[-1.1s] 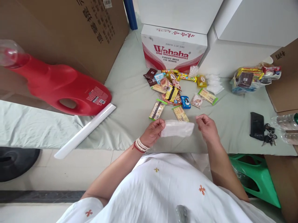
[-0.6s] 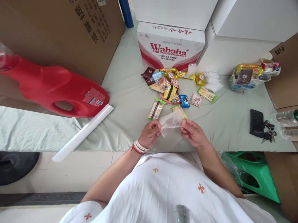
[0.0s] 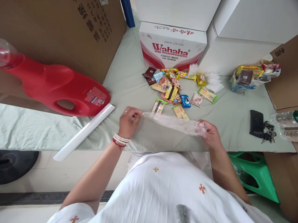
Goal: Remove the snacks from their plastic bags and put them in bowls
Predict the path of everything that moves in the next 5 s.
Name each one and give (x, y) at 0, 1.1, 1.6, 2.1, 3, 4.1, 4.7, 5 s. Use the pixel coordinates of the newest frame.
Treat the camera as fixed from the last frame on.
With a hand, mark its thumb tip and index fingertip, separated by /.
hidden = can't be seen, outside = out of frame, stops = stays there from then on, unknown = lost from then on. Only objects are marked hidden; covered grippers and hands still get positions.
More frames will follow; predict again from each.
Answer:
clear plastic wrap: (175, 125) (172, 127) (177, 131) (184, 142) (173, 136) (164, 133) (169, 131) (166, 133)
green-edged cracker packets: (181, 113) (181, 113) (181, 113) (181, 113) (181, 113) (177, 113) (182, 118) (162, 125)
left hand: (142, 115)/(141, 116) (165, 131)/(161, 126) (164, 123)/(163, 128) (181, 126)/(179, 126) (146, 129)/(146, 133) (138, 124)/(139, 128) (147, 114)/(147, 116) (144, 121)/(138, 115)
right hand: (196, 128)/(199, 131) (178, 125)/(177, 126) (191, 124)/(187, 126) (195, 140)/(191, 141) (190, 115)/(191, 116) (178, 124)/(173, 112) (185, 126)/(182, 116) (166, 133)/(163, 120)

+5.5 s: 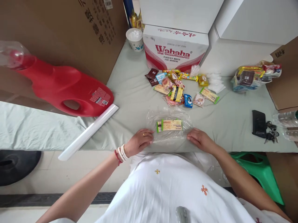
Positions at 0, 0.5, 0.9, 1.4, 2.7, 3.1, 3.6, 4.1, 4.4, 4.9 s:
clear plastic wrap: (169, 128) (170, 122) (171, 123) (166, 123) (172, 122) (164, 122) (165, 120) (163, 123) (165, 121) (163, 120)
green-edged cracker packets: (169, 125) (169, 125) (169, 125) (166, 123) (173, 123) (164, 122) (165, 120) (163, 123) (165, 121) (163, 120)
left hand: (151, 141)/(152, 143) (155, 116)/(151, 106) (153, 116)/(158, 106) (151, 119)/(155, 120) (169, 126)/(173, 125) (160, 127)/(168, 123) (160, 122)/(164, 122) (161, 133)/(168, 126) (156, 132)/(159, 124) (166, 125)/(164, 117)
right hand: (188, 138)/(186, 141) (171, 110)/(169, 104) (175, 115)/(171, 107) (179, 128)/(171, 129) (183, 121)/(182, 122) (169, 118)/(168, 120) (170, 118)/(169, 119) (165, 123)/(162, 118) (163, 130)/(159, 120) (169, 123)/(165, 115)

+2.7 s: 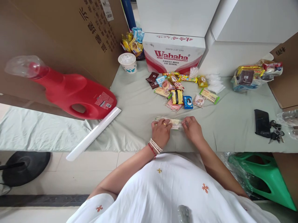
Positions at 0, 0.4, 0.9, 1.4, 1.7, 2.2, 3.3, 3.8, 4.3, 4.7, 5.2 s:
clear plastic wrap: (172, 123) (165, 123) (166, 121) (165, 124) (166, 122) (163, 121) hidden (258, 77) stops
green-edged cracker packets: (173, 124) (165, 123) (166, 121) (164, 124) (166, 122) (163, 121) hidden (258, 77) stops
white paper bowl with blue pattern: (128, 63) (128, 63) (128, 63) (128, 63) (128, 63) (128, 63) (128, 63) (128, 55) (161, 66) (181, 106) (177, 99)
large wad of whitish plastic bags: (127, 59) (127, 59) (127, 59) (127, 59) (127, 59) (127, 59) (127, 59) (128, 52) (159, 82) (175, 123) (201, 94)
left hand: (169, 127)/(173, 126) (160, 128)/(168, 124) (160, 123)/(165, 123) (161, 133)/(168, 127) (157, 133)/(159, 125) (165, 126)/(164, 118) (159, 128)/(160, 128) (135, 67)/(130, 60) (152, 103)/(158, 102) (166, 131)/(173, 128) (168, 131)/(175, 129)
right hand: (183, 122)/(183, 123) (169, 119)/(169, 121) (170, 119)/(169, 120) (166, 124)/(162, 119) (164, 131)/(159, 121) (168, 123)/(165, 116) unknown

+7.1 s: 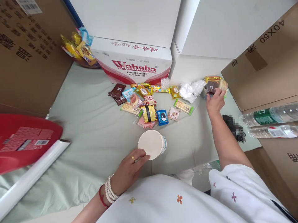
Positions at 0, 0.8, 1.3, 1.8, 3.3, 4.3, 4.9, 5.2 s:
white paper bowl with blue pattern: (152, 145) (148, 144) (189, 123) hidden hidden hidden hidden hidden
clear plastic wrap: hidden hidden hidden hidden (155, 148) (114, 154) (94, 181) (89, 182)
bowl of blue and yellow snacks: (80, 49) (80, 49) (80, 49) (80, 49) (80, 49) (80, 49) (84, 47) (74, 60)
left hand: (140, 159)/(151, 158) (139, 159)/(151, 157) (148, 146)/(157, 141) (121, 160)/(127, 155) (135, 132)/(135, 133) (98, 144)/(97, 149) (68, 166)/(77, 175) (64, 166)/(74, 174)
right hand: (207, 95)/(211, 90) (183, 109)/(181, 109) (195, 123)/(195, 121) unknown

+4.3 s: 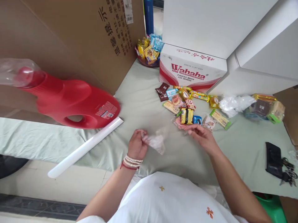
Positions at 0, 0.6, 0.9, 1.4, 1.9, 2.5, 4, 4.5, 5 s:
clear plastic wrap: (155, 142) (135, 151) (133, 152) (144, 160) (190, 151) (221, 157) (191, 153) (188, 148) (196, 161)
bowl of blue and yellow snacks: (149, 51) (150, 50) (144, 60) (147, 100) (150, 103) stops
left hand: (146, 129)/(143, 133) (124, 139)/(126, 148) (125, 138)/(127, 146) (133, 139)/(133, 146) (169, 131)/(165, 135) (195, 142)/(186, 142) (173, 132)/(172, 135) (177, 142)/(175, 144) (177, 141)/(174, 147)
right hand: (187, 131)/(186, 129) (136, 60)/(144, 58) (142, 79)/(144, 71) (162, 118)/(161, 112) (190, 152)/(185, 148) (225, 146)/(217, 145) (196, 144)/(193, 144) (191, 144)/(190, 146) (195, 152)/(192, 154)

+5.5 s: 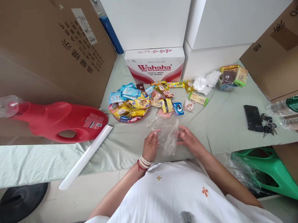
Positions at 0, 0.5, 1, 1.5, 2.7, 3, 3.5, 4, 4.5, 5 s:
clear plastic wrap: (168, 136) (169, 135) (177, 137) (173, 142) (173, 142) (173, 142) (173, 142) (173, 142) (173, 142) (170, 140)
yellow snack packet with black stripe: (167, 105) (167, 105) (167, 105) (165, 104) (183, 92) (166, 103) (186, 106) (187, 103) (167, 142) (171, 140)
brown and red snack packet: hidden hidden hidden hidden (172, 106) (174, 104) (180, 100) stops
left hand: (157, 131)/(160, 132) (148, 132)/(150, 132) (163, 139)/(165, 130) (164, 146)/(164, 135) (159, 151)/(163, 139) (160, 150)/(164, 141) (160, 150)/(163, 136) (159, 153)/(162, 137) (152, 158)/(158, 141) (153, 150)/(156, 152)
right hand: (180, 133)/(178, 129) (190, 132)/(191, 133) (196, 137)/(199, 136) (163, 109)/(171, 101) (180, 98)/(184, 95) (167, 107)/(172, 101) (184, 113)/(183, 101) (186, 108)/(190, 96) (175, 149)/(166, 134) (187, 149)/(185, 150)

